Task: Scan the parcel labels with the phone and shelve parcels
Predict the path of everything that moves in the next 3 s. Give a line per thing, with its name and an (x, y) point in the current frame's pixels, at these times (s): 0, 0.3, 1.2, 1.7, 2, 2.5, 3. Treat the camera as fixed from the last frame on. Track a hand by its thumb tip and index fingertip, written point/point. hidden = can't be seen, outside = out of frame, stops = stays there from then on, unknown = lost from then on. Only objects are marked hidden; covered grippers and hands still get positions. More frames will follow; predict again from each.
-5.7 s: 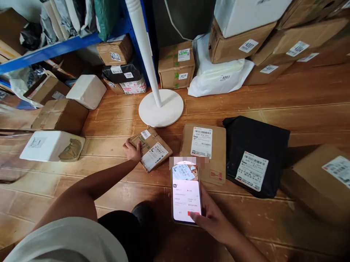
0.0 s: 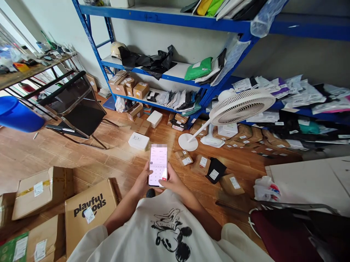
smartphone: (158, 166) (157, 165) (157, 146) (169, 116) (170, 112) (162, 122) (166, 126)
left hand: (156, 171)/(154, 158) (154, 174)/(153, 157) (151, 154)/(156, 141) (157, 118)/(155, 120) unknown
right hand: (159, 182)/(158, 163) (162, 172)/(157, 161) (156, 153)/(156, 144) (172, 113)/(169, 115) (174, 110)/(171, 111) (164, 121)/(160, 122) (168, 125)/(166, 125)

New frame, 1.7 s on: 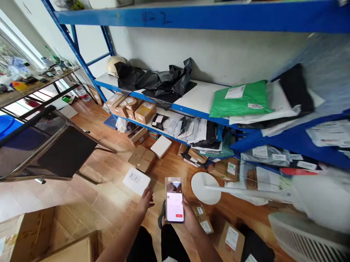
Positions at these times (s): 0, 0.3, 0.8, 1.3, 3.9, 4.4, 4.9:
smartphone: (174, 202) (179, 173) (167, 162) (174, 162) hidden hidden (170, 166)
white foam box with blue and yellow sticker: (161, 146) (161, 146) (161, 146) (167, 148) hidden hidden (170, 159)
right hand: (180, 200)/(175, 192) (185, 171)/(180, 168) (170, 160)/(165, 161) (177, 161)/(174, 160) unknown

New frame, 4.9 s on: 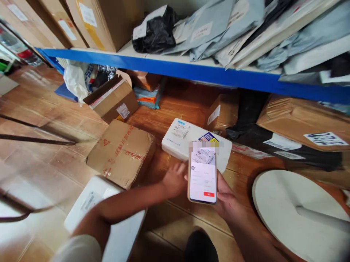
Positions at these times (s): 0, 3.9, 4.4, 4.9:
smartphone: (203, 175) hidden (216, 152) (216, 152)
cardboard box with red-printed tape: (121, 153) (88, 163) (76, 163) (96, 144)
right hand: (214, 191)/(204, 164) (112, 180)/(112, 180) unknown

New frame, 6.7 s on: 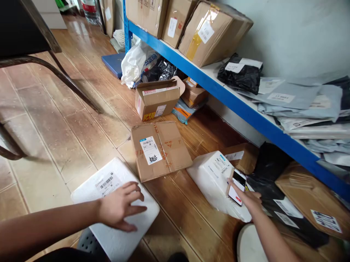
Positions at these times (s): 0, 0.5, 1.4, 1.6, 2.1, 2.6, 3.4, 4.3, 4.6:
smartphone: (233, 188) (231, 189) (163, 174) (162, 175) (160, 175) (160, 176) (161, 174) (173, 170) (172, 174)
square white foam box with shipping label: (115, 206) (116, 199) (109, 173) (110, 173) (110, 172) (110, 172) (109, 172) (109, 171) (111, 173)
left hand: (137, 232)/(147, 213) (118, 259)/(128, 257) (111, 225)/(107, 225) stops

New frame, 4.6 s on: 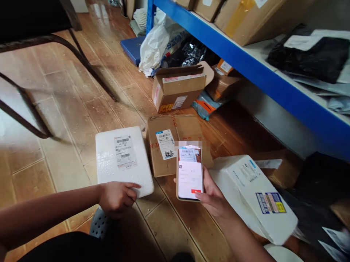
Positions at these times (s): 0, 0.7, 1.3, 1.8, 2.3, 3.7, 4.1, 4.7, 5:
smartphone: (190, 173) (124, 182) (121, 183) (124, 186) (138, 185) hidden hidden hidden hidden
left hand: (124, 213)/(117, 212) (129, 215)/(138, 210) (128, 212)/(142, 210) (131, 213)/(135, 211) (128, 212)/(130, 209) unknown
right hand: (197, 191)/(190, 163) (131, 184)/(130, 164) (128, 185)/(127, 165) (128, 200)/(130, 167) (140, 205)/(142, 169) unknown

